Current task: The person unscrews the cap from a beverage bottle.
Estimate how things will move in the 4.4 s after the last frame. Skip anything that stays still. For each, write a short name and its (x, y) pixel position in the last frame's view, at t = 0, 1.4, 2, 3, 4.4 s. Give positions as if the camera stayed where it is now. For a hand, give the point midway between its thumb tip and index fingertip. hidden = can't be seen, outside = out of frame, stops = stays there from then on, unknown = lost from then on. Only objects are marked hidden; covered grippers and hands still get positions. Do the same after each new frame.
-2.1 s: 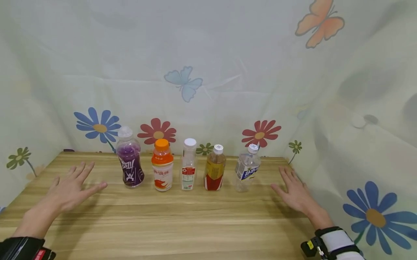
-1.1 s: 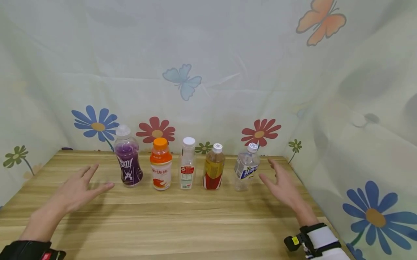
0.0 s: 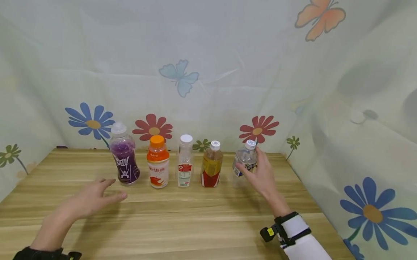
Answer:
clear plastic bottle with blue and white label: (244, 165) (232, 180) (209, 184) (187, 184) (182, 184)
small white bottle cap: (251, 144) (240, 152) (226, 161) (211, 164) (209, 177)
left hand: (126, 184) (158, 192) (174, 188) (186, 179) (185, 183)
right hand: (248, 154) (238, 162) (221, 169) (202, 172) (211, 172)

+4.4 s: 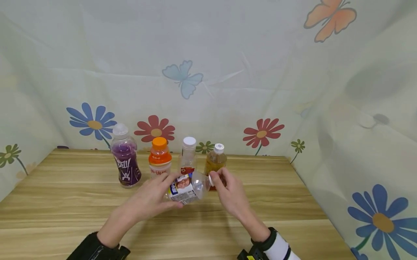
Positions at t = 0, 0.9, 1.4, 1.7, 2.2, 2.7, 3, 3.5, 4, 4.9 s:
right hand: (214, 176) (217, 181) (221, 182) (221, 182) (221, 182) (221, 181) (222, 182) (222, 183) (222, 182) (218, 178)

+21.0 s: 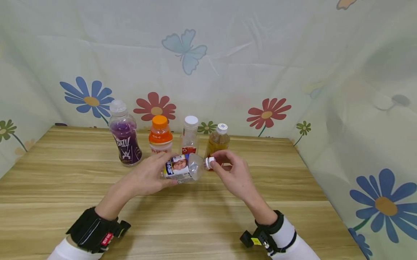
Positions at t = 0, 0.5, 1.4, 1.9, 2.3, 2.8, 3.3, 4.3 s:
clear plastic bottle with blue and white label: (179, 168) (178, 168) (180, 163) (182, 161) (184, 160) (189, 160) (196, 164) (218, 165)
small white bottle cap: (210, 162) (211, 162) (208, 172) (204, 183) (202, 185) stops
left hand: (182, 167) (182, 166) (182, 161) (184, 161) (187, 162) (190, 162) (197, 167) (174, 142)
right hand: (214, 159) (215, 159) (210, 171) (205, 182) (204, 184) (207, 166) (208, 161) (227, 159)

